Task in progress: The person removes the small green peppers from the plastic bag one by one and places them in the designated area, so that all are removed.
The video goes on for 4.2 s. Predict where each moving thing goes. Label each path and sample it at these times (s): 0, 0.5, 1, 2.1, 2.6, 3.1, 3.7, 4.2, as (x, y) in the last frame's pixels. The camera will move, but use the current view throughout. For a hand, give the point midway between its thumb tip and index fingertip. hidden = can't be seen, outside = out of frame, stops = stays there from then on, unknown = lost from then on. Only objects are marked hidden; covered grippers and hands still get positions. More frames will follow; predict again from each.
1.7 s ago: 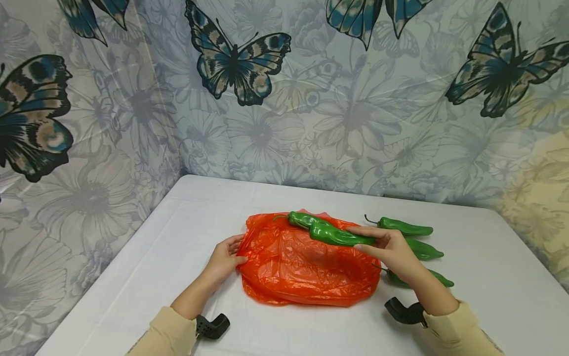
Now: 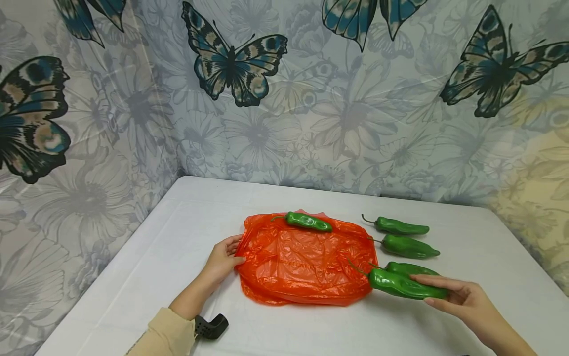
green pepper: (405, 286) (410, 290) (420, 299) (427, 310) (427, 309) (426, 309) (418, 304) (418, 304)
right hand: (429, 288) (434, 293) (442, 300) (446, 312) (445, 314) (444, 312) (461, 297) (469, 277)

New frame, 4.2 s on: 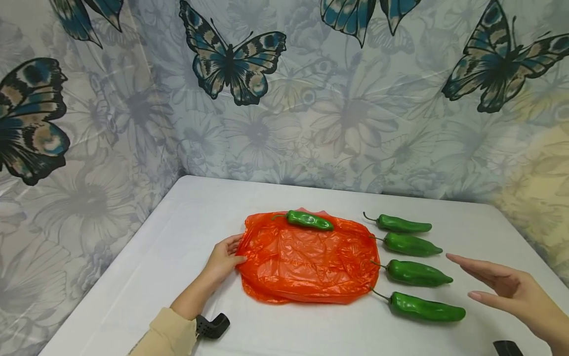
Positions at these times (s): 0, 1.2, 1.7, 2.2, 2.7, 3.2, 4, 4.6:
right hand: (472, 275) (410, 217) (383, 201) (361, 195) (343, 194) (326, 199) (320, 206) (324, 214)

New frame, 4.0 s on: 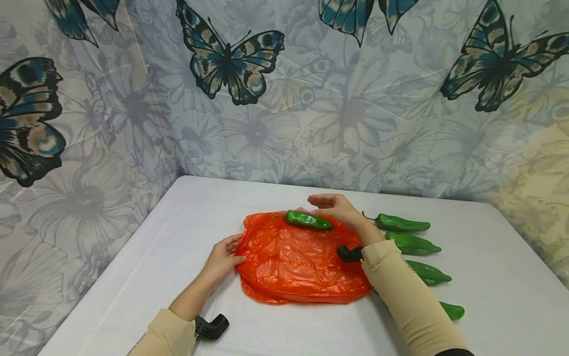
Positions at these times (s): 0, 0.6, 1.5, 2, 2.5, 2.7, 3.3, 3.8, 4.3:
right hand: (319, 206) (323, 214) (322, 218) (321, 220) (321, 220) (321, 221) (322, 218) (323, 216) (328, 214)

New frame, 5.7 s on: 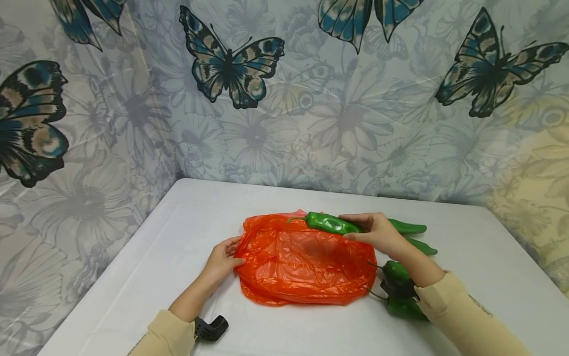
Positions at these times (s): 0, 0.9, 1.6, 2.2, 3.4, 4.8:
green pepper: (333, 224) (346, 261) (372, 281) (389, 301) (408, 323) (415, 337)
right hand: (350, 227) (364, 263) (391, 282) (409, 302) (431, 326) (438, 337)

